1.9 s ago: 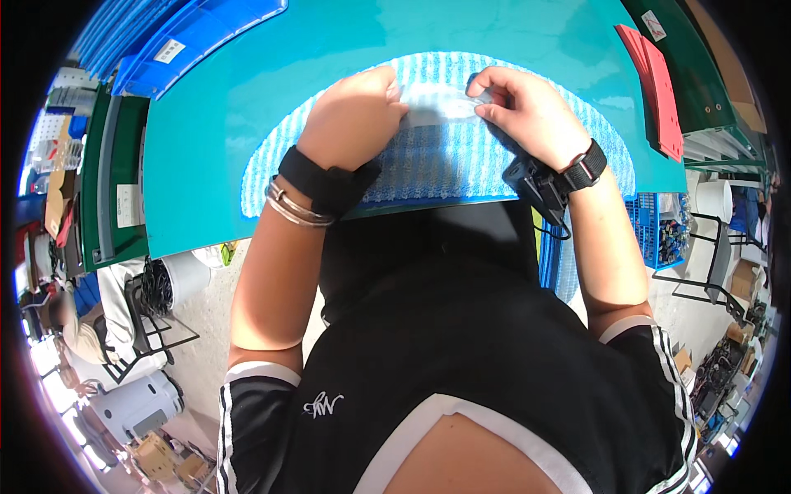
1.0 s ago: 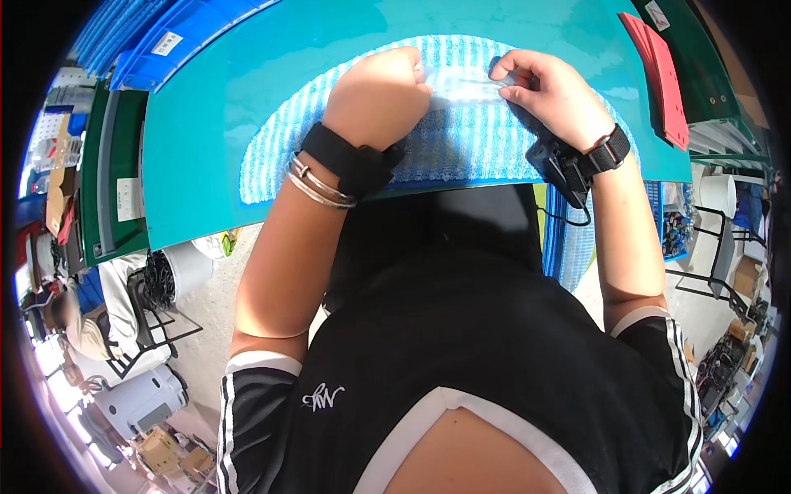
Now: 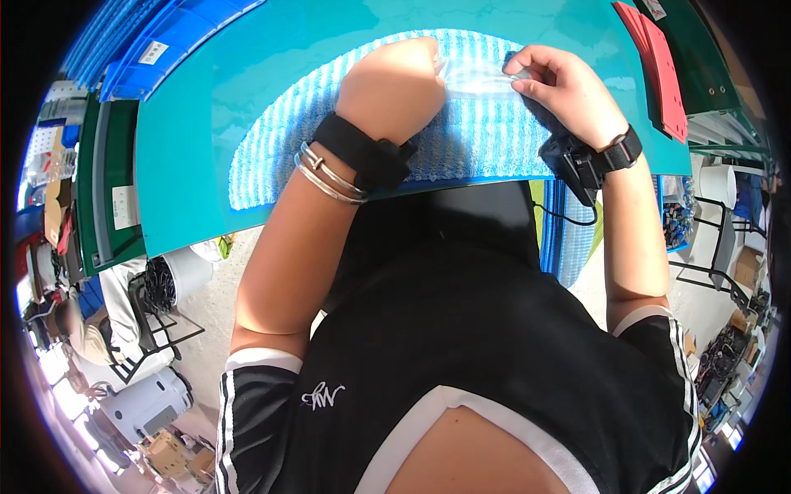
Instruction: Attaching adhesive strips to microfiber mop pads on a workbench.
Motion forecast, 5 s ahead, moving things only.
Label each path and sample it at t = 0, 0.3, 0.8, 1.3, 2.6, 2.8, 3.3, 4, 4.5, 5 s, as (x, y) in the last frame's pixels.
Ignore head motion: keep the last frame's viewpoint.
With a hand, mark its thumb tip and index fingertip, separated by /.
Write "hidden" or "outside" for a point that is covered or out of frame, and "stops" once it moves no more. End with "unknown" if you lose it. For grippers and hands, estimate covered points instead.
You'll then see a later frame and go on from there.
translucent adhesive tape strip: (477, 79) (475, 78) (479, 82) (507, 85) (533, 83) (543, 82) (554, 84) (568, 87) (568, 83) (519, 60)
left hand: (429, 74)/(415, 75) (431, 78)/(411, 76) (438, 76)/(415, 75) (463, 79)/(439, 76) (497, 78)/(469, 74) (504, 81)/(476, 78) (521, 85)/(492, 82) (536, 87)/(510, 83) (538, 82)/(514, 77) (483, 61)/(456, 58)
right hand: (513, 80)/(510, 73) (513, 80)/(507, 72) (517, 80)/(512, 70) (546, 89)/(541, 75) (566, 85)/(562, 74) (578, 79)/(572, 71) (586, 86)/(587, 73) (598, 89)/(598, 71) (597, 87)/(591, 69) (558, 60)/(554, 44)

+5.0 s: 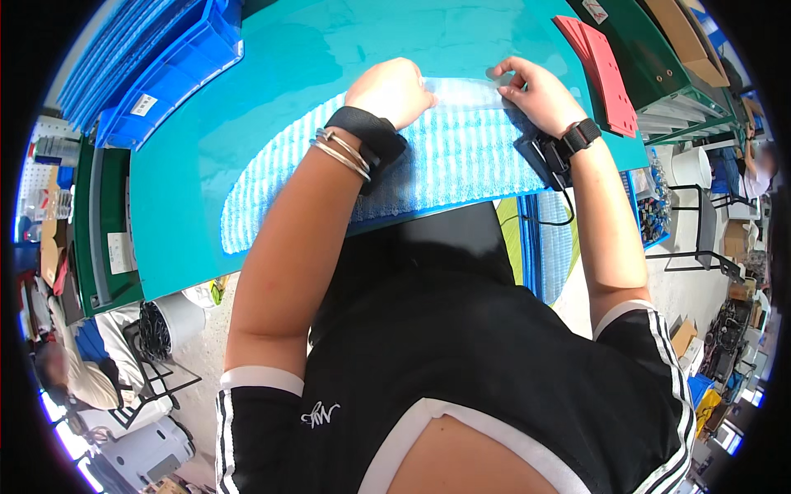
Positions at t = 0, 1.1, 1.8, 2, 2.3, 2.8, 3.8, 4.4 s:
translucent adhesive tape strip: (465, 94) (427, 91) (417, 92) (412, 94) (410, 93) (401, 86) (399, 89) (394, 96)
left hand: (432, 100)/(409, 101) (391, 102)/(371, 103) (380, 95)/(356, 102) (378, 102)/(351, 107) (377, 104)/(351, 110) (365, 80)/(349, 102) (358, 91)/(345, 105) (353, 101)/(341, 108)
right hand: (501, 87)/(497, 72) (471, 86)/(463, 72) (465, 85)/(452, 69) (457, 91)/(446, 74) unknown

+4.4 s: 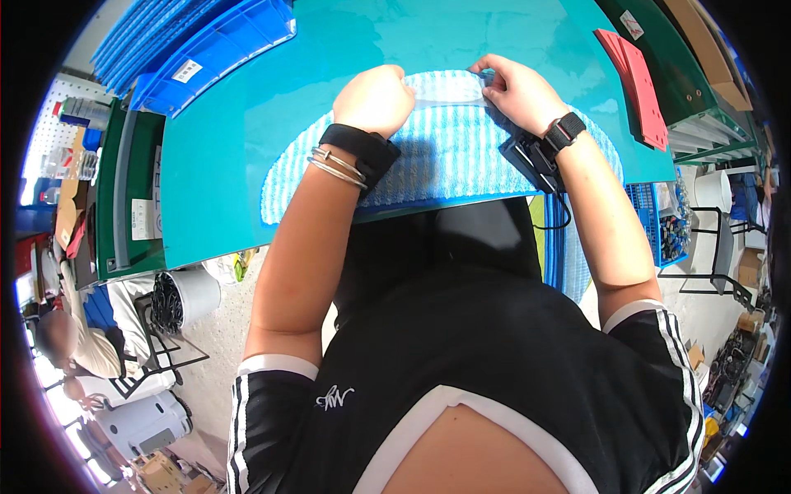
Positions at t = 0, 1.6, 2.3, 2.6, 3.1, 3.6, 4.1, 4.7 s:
translucent adhesive tape strip: (446, 89) (413, 83) (404, 82) (404, 80) (379, 88) (382, 90) (373, 103) (378, 105)
left hand: (407, 89)/(394, 95) (377, 84)/(359, 97) (369, 82)/(350, 95) (369, 79)/(352, 92) (343, 90)/(330, 105) (348, 96)/(333, 107) (337, 107)/(320, 123) (335, 105)/(321, 120)
right hand: (487, 89)/(476, 71) (451, 74)/(438, 60) (443, 69)/(431, 55) (443, 69)/(430, 56) (420, 68)/(403, 55) (418, 78)/(405, 65) (411, 86)/(396, 71) (417, 88)/(403, 70)

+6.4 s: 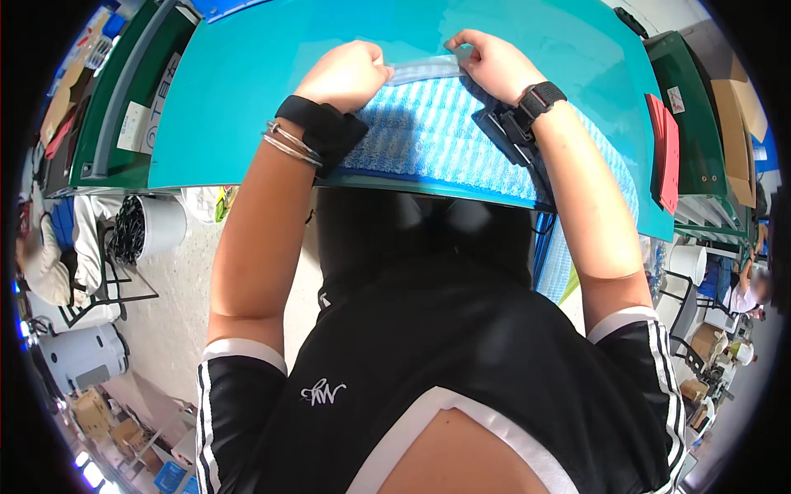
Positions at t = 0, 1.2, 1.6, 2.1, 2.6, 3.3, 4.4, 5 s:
translucent adhesive tape strip: (424, 68) (421, 76) (235, 140) (192, 154) (188, 147) (198, 145) (240, 152) (237, 147)
left hand: (392, 68)/(366, 78) (358, 56)/(346, 77) (186, 135)/(194, 125) (174, 152)/(185, 150) (172, 153)/(180, 149) (180, 136)/(188, 142) (193, 154)/(205, 161) (197, 154)/(204, 162)
right hand: (464, 59)/(452, 42) (480, 104)/(476, 85) (550, 119)/(557, 96) (584, 133)/(591, 112) (358, 189)/(346, 158) (285, 224)/(277, 178) unknown

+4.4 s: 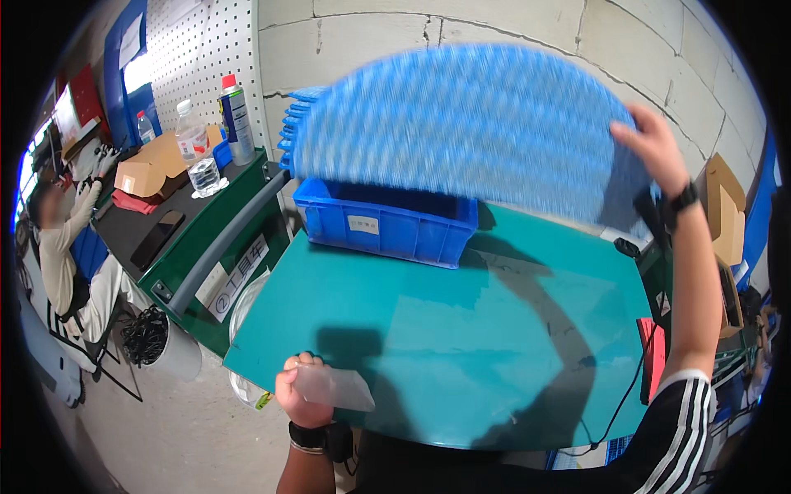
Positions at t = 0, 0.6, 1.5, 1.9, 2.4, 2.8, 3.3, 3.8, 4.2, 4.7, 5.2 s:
translucent adhesive tape strip: (334, 388) (335, 385) (333, 384) (335, 387) (338, 380) (325, 377) (267, 332) (240, 307) (261, 303) hidden hidden
blue and white striped mop pad: (476, 127) (416, 97) (416, 91) (412, 90) (451, 96) stops
left hand: (292, 371)/(298, 379) (296, 374)/(300, 382) (300, 375)/(304, 384) (300, 376)/(304, 385) (299, 369)/(303, 380) (288, 359)/(290, 371) (243, 314)/(256, 305) (238, 286)/(240, 295) (294, 239)/(292, 247) (322, 233)/(320, 242) (342, 233)/(340, 245)
right hand: (611, 129)/(607, 117) (460, 111)/(471, 89) (431, 98)/(430, 90) (409, 103)/(423, 96) (462, 205)/(455, 164) (686, 380)/(697, 352) outside outside outside outside outside

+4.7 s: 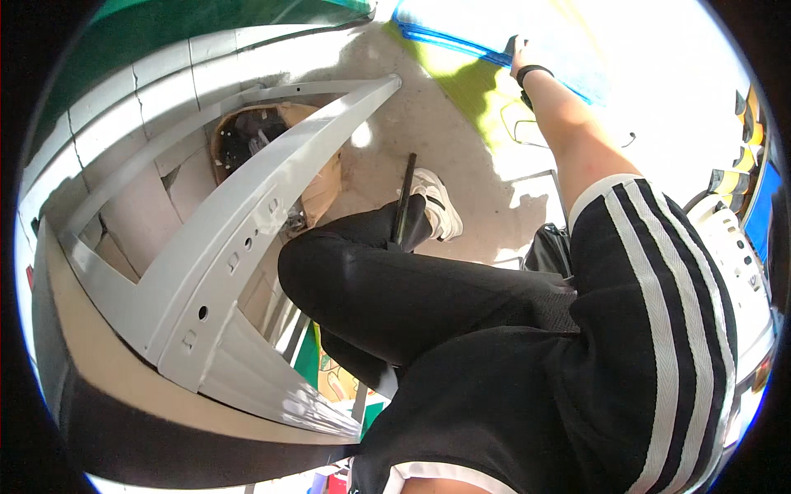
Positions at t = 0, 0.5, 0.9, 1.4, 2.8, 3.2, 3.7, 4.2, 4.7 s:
blue and grey striped mop pad: (513, 25) (514, 22) (521, 21) outside (220, 421) (293, 395) stops
left hand: (294, 454)/(296, 449) (293, 466)/(296, 460) (283, 469)/(285, 463) (310, 455)/(310, 449) (340, 435)/(337, 434) (339, 439)/(338, 438) (340, 439)/(336, 438) stops
right hand: (517, 58)/(519, 35) (515, 41)/(516, 40) (520, 46)/(521, 45) (540, 28)/(545, 25) (244, 447)/(228, 461) (342, 401)/(307, 404) (323, 396)/(285, 400) (324, 391)/(288, 392) (328, 389)/(296, 394)

